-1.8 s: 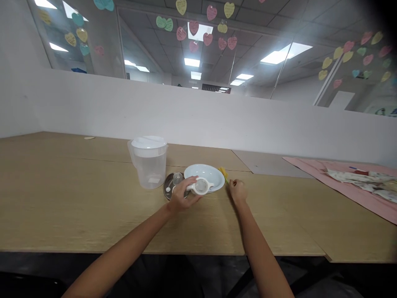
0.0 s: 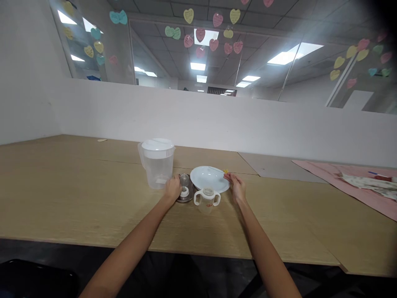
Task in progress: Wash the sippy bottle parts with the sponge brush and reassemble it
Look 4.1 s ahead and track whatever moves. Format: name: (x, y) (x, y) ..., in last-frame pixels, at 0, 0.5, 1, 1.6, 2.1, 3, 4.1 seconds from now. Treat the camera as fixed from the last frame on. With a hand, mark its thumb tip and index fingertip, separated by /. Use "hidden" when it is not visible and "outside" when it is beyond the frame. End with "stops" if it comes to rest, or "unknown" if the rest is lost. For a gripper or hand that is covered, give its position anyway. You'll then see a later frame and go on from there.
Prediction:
thin wire straw brush: (220, 174) (220, 174) (221, 173) (229, 174) (227, 180) (224, 180) (223, 179)
clear silicone nipple with straw: (179, 180) (179, 178) (185, 172) (204, 175) (204, 178) stops
left hand: (179, 183)/(180, 178) (178, 184)/(178, 185) (179, 180)/(182, 179) (204, 175)/(208, 172) (204, 181)/(210, 174) (205, 181)/(207, 182) (207, 181)/(208, 182)
right hand: (231, 174)/(228, 174) (232, 173)/(228, 176) (236, 173)/(231, 176) (252, 173)/(246, 183) (248, 172)/(242, 181) (246, 173)/(240, 181) (241, 172)/(232, 180)

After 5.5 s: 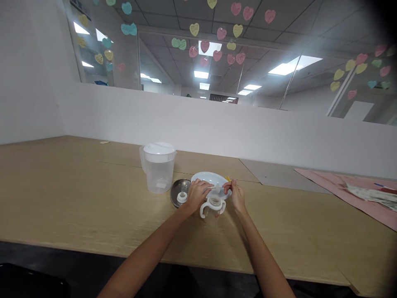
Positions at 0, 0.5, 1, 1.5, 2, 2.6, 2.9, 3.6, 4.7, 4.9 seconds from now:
thin wire straw brush: (221, 187) (224, 184) (225, 184) (225, 184) (226, 185) (225, 185) (222, 187) (223, 184) (239, 186) (242, 186)
clear silicone nipple with straw: (210, 187) (202, 185) (202, 185) (202, 185) (202, 185) (203, 186) (204, 186) (206, 184) (230, 180) (231, 180)
left hand: (211, 188)/(213, 186) (204, 187)/(205, 182) (205, 186)/(205, 183) (204, 186)/(206, 185) (205, 186)/(206, 185) (206, 185)/(207, 186) (207, 185)/(208, 187) (209, 186)/(210, 181) (227, 179)/(225, 183) (227, 179)/(225, 181)
right hand: (235, 179)/(224, 186) (247, 178)/(235, 184) (248, 179)/(237, 184) (248, 179)/(238, 184) (249, 179)/(239, 185) (247, 179)/(237, 186) (240, 179)/(231, 187) (240, 179)/(230, 185) unknown

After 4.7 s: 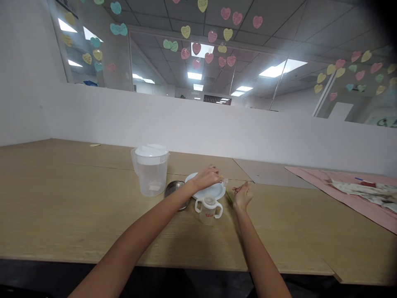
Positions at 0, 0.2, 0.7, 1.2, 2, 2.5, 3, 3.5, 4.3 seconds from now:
thin wire straw brush: (233, 185) (236, 186) (235, 187) (233, 186) (235, 187) (245, 195) (233, 193) (234, 194) (231, 193)
clear silicone nipple with straw: (223, 180) (225, 180) (222, 180) (220, 180) (219, 179) (202, 161) (203, 174) (206, 191) (207, 164)
left hand: (221, 180)/(219, 183) (221, 179)/(219, 181) (218, 180)/(216, 180) (216, 181)/(213, 181) (214, 180)/(210, 181) (199, 162)/(197, 164) (200, 173)/(202, 174) (201, 192)/(203, 193) (209, 168)/(211, 167)

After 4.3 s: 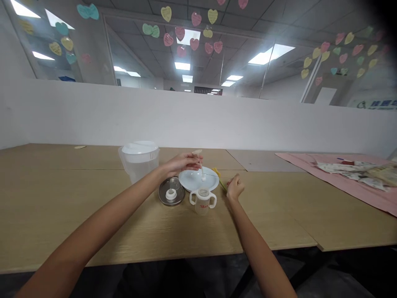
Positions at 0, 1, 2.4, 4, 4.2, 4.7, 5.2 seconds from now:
thin wire straw brush: (224, 184) (212, 178) hidden hidden hidden hidden hidden
clear silicone nipple with straw: (198, 157) (204, 191) (190, 171) (184, 170) (186, 172) stops
white screw collar ring: (171, 194) (173, 193) (185, 174) (177, 172) (179, 173) (180, 171) (182, 176)
left hand: (200, 161)/(202, 160) (171, 192)/(175, 190) (182, 174)/(183, 171) (181, 175)/(181, 172) (181, 175)/(184, 172) (185, 173)/(181, 167) (181, 170)/(187, 172)
right hand: (238, 175)/(230, 183) (221, 175)/(220, 181) (186, 171)/(184, 169) (180, 173)/(182, 172) (183, 173)/(184, 174) (182, 172)/(186, 172) (180, 171)/(189, 176)

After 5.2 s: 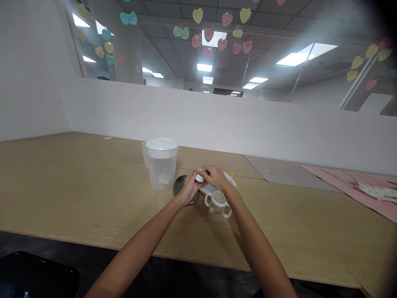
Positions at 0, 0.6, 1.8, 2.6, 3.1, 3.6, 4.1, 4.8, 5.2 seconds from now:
clear sippy bottle with white handles: (218, 206) (218, 206) (219, 205) (218, 204) (218, 204) (218, 203) (217, 204) (214, 201) (210, 201)
clear silicone nipple with straw: (202, 174) (203, 175) (220, 191) (219, 190) (218, 189) (219, 190) (219, 189) (216, 189) (215, 190)
white screw collar ring: (200, 177) (202, 176) (218, 198) (218, 197) (217, 196) (218, 196) (218, 196) (214, 195) (213, 195)
left hand: (198, 170)/(204, 174) (202, 172)/(207, 176) (224, 211)/(221, 186) (224, 212)/(218, 183) (223, 212)/(216, 182) (222, 211)/(213, 189) (223, 211)/(219, 191) (222, 207)/(214, 188) (206, 194)/(207, 184)
right hand: (198, 172)/(205, 178) (203, 170)/(208, 179) (217, 187)/(228, 194) (217, 188)/(219, 180) (217, 196)/(217, 180) (228, 184)/(224, 181) (223, 191)/(217, 185) (217, 195)/(221, 190) (215, 195)/(219, 191)

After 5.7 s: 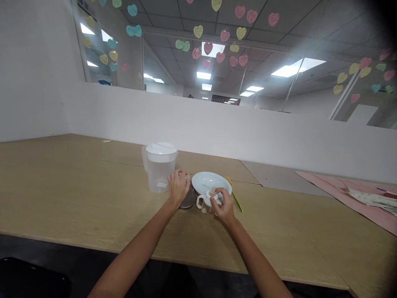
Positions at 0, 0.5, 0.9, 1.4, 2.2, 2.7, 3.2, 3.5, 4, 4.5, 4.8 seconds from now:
clear dome cap: (185, 180) (209, 189) (212, 192) (212, 193) (213, 193) (213, 191) (215, 193) (226, 191) (215, 188) (211, 190) (210, 192)
left hand: (188, 181)/(187, 176) (209, 197)/(208, 185) (209, 201)/(212, 188) (212, 201)/(211, 187) (212, 203)/(212, 186) (213, 206)/(206, 180) (215, 208)/(210, 183) stops
right hand: (213, 199)/(215, 194) (212, 201)/(215, 194) (213, 202)/(216, 187) (214, 197)/(215, 185) (215, 197)/(220, 183) (221, 195)/(225, 182) (213, 198)/(217, 183) (221, 197)/(233, 184) (218, 194)/(215, 183) (218, 192)/(212, 187) (206, 200)/(210, 192)

